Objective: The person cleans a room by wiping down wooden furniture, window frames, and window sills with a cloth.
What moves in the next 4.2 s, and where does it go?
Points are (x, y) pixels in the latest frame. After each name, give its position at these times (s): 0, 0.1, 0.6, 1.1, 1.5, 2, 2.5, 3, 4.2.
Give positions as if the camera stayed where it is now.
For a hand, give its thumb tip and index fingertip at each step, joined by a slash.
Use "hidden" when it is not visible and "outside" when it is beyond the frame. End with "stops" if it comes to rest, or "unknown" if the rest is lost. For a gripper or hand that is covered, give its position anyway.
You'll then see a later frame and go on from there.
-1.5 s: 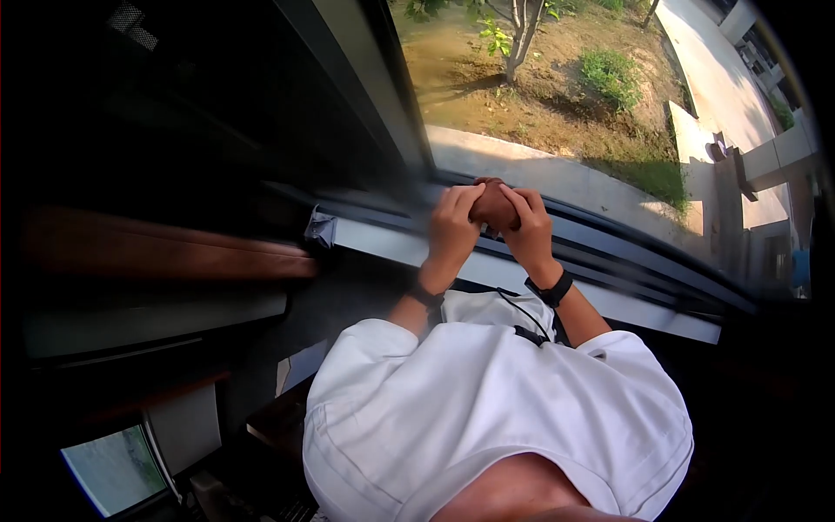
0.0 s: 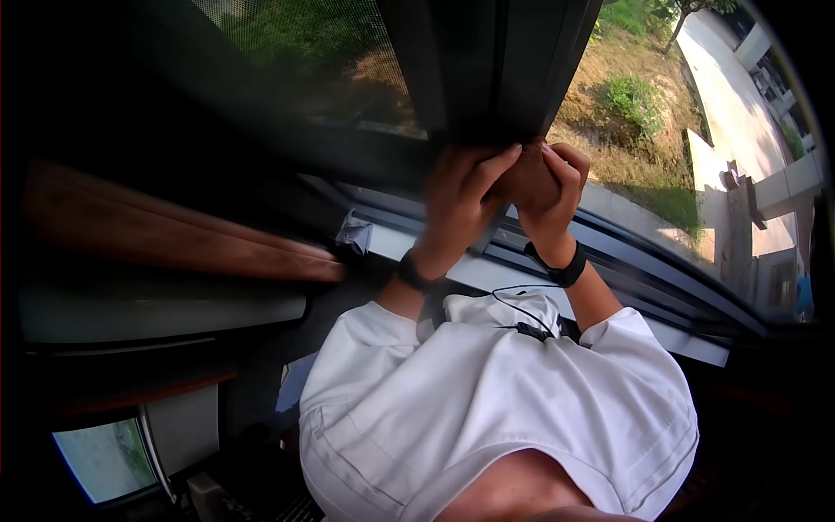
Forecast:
brown cleaning cloth: (527, 179) (534, 164) (540, 168) (505, 222) (451, 228) (402, 182) (331, 154) (395, 176) (379, 188)
left hand: (498, 182)/(520, 148) (504, 168)/(525, 132) (508, 169)/(526, 135) (484, 225)/(491, 199) (436, 235)/(434, 206) (393, 180)/(388, 151) (327, 156)/(313, 134) (381, 175)/(376, 151) (368, 186)/(367, 168)
right hand: (513, 174)/(540, 147) (518, 160)/(551, 131) (524, 157)/(553, 132) (509, 228)/(512, 201) (468, 250)/(460, 210) (415, 205)/(415, 165) (354, 171)/(331, 136) (411, 187)/(406, 162) (388, 198)/(386, 175)

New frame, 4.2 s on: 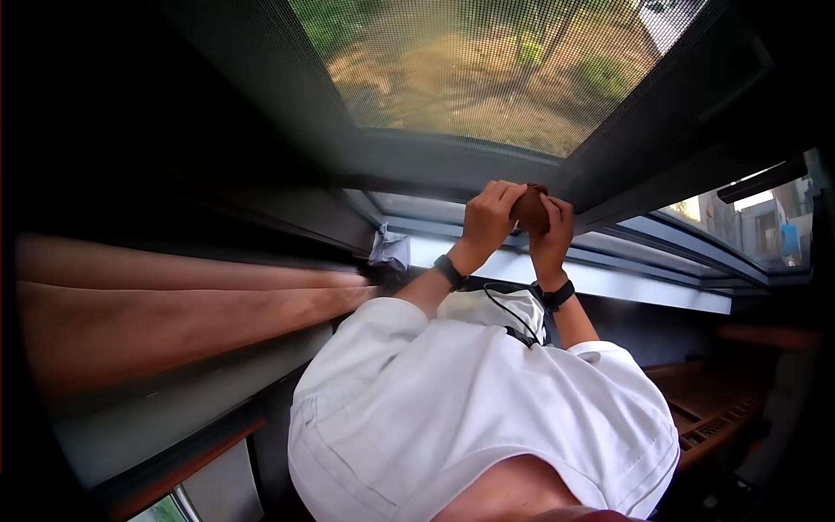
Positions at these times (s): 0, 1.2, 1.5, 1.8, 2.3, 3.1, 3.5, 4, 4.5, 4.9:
brown cleaning cloth: (530, 209) (545, 228) (519, 221) (457, 207) (306, 202) (271, 156) (298, 175) (249, 170) (334, 258) (271, 365)
left hand: (514, 207)/(524, 187) (531, 224)/(540, 208) (502, 219)/(511, 202) (438, 204)/(445, 187) (300, 216)/(282, 193) (267, 190)/(246, 165) (287, 197)/(275, 172) (246, 195)/(223, 178) (329, 268)/(318, 263) (269, 377)/(255, 368)
right hand: (527, 218)/(539, 194) (550, 238)/(553, 215) (526, 230)/(527, 209) (469, 214)/(466, 192) (325, 205)/(301, 181) (284, 157)/(266, 138) (309, 184)/(295, 161) (265, 171)/(237, 151) (341, 256)/(334, 248) (284, 362)/(264, 354)

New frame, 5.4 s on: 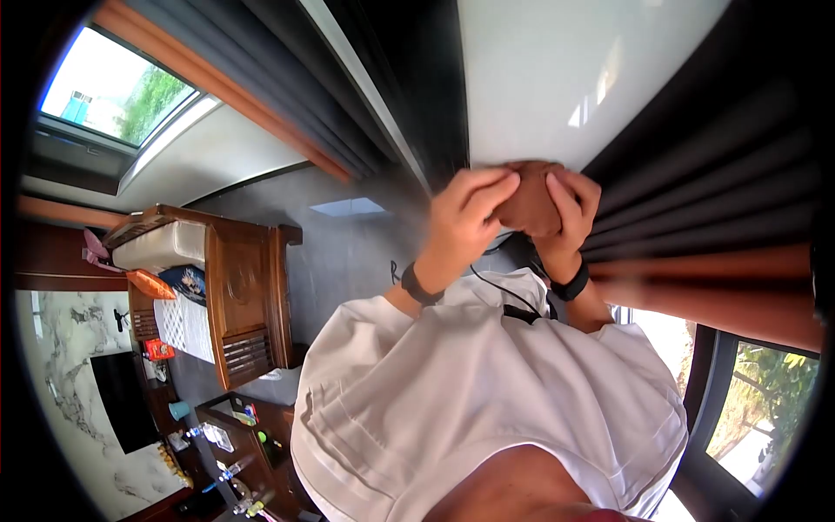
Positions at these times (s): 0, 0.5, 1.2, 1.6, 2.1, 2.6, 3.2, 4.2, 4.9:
brown cleaning cloth: (530, 198) (498, 207) (507, 215) (566, 179) (529, 214) (634, 165) (566, 200) (423, 192) (377, 146)
left hand: (498, 198)/(515, 177) (475, 203)/(487, 183) (484, 221)/(495, 196) (529, 180)/(552, 152) (495, 217)/(515, 196) (596, 175)/(636, 148) (537, 205)/(562, 181) (405, 189)/(416, 172) (376, 145)/(376, 124)
right hand: (530, 198)/(544, 175) (513, 214)/(506, 184) (515, 222)/(516, 195) (561, 180)/(582, 151) (536, 218)/(535, 194) (607, 159)/(636, 138) (553, 203)/(574, 176) (433, 196)/(438, 178) (385, 160)/(373, 132)

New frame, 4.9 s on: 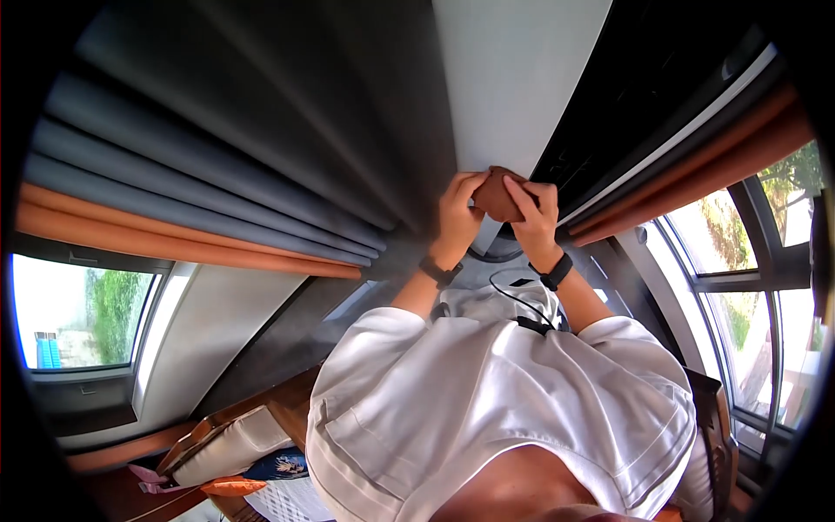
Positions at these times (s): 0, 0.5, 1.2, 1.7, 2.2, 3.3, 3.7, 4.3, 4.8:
brown cleaning cloth: (500, 194) (510, 164) (449, 284) (366, 387) (302, 455) (308, 462) (356, 508) (344, 496) (375, 521)
left hand: (483, 197)/(487, 172) (488, 163)/(499, 132) (448, 296)/(431, 274) (361, 397)/(360, 387) (309, 457)/(296, 461) (314, 463)/(306, 465) (364, 506)/(355, 510) (352, 495)/(343, 499) (382, 520)/outside
right hand: (512, 205)/(506, 179) (527, 179)/(523, 143) (463, 283)/(441, 269) (376, 378)/(354, 383) (309, 451)/(295, 454) (313, 456)/(304, 462) (357, 504)/(350, 509) (348, 493)/(338, 498) (379, 519)/outside

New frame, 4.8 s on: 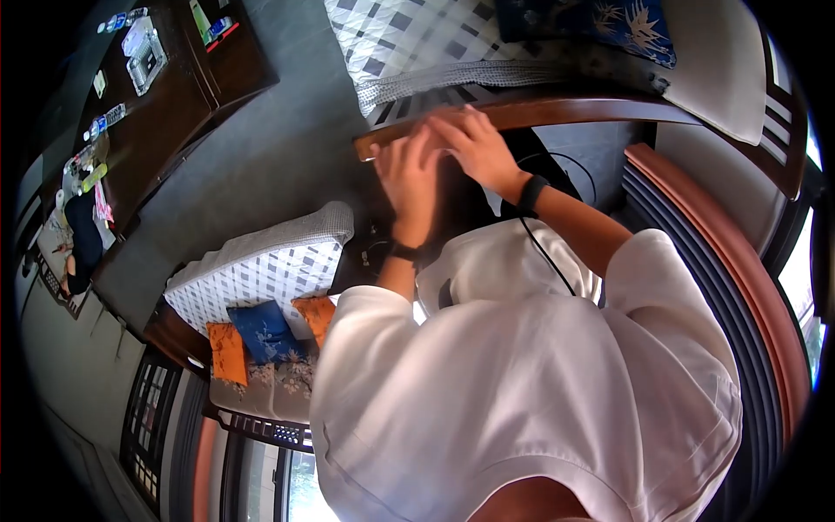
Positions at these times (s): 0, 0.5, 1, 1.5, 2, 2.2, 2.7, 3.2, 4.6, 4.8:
brown cleaning cloth: (437, 130) (420, 139) (504, 192) (448, 266) (444, 295) (447, 290) (456, 328) (452, 307) (451, 327) (452, 340)
left hand: (437, 148)/(425, 128) (425, 149)/(410, 132) (508, 202)/(497, 196) (456, 265)/(445, 270) (443, 295)/(442, 303) (447, 291)/(445, 298) (457, 325)/(455, 332) (456, 308)/(453, 314) (453, 327)/(453, 337) (454, 338)/(454, 348)
right hand: (447, 148)/(433, 116) (438, 145)/(421, 127) (515, 193)/(504, 193) (458, 258)/(449, 266) (438, 288)/(441, 297) (444, 283)/(444, 293) (456, 321)/(456, 332) (451, 297)/(451, 310) (448, 314)/(448, 330) (452, 329)/(452, 345)

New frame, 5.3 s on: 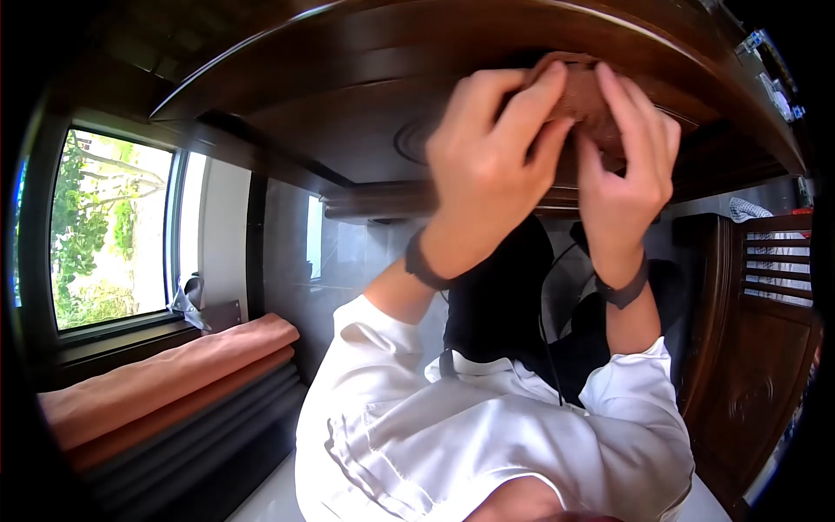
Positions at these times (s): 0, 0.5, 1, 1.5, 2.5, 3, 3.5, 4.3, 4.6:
brown cleaning cloth: (579, 94) (336, 106) (289, 175) (346, 196) (499, 155) (443, 174) (602, 159) (650, 150) (603, 176)
left hand: (553, 115)/(560, 74) (336, 116)/(307, 90) (301, 177)/(293, 170) (351, 196)/(348, 190) (480, 169)/(484, 151) (431, 183)/(431, 163) (577, 159)/(603, 147) (635, 162)/(652, 134) (592, 183)/(607, 165)
right hand: (592, 124)/(596, 70) (377, 104)/(336, 64) (308, 188)/(288, 163) (367, 210)/(356, 187) (509, 177)/(513, 150) (458, 190)/(458, 161) (583, 172)/(616, 155) (639, 162)/(668, 144) (592, 187)/(614, 171)

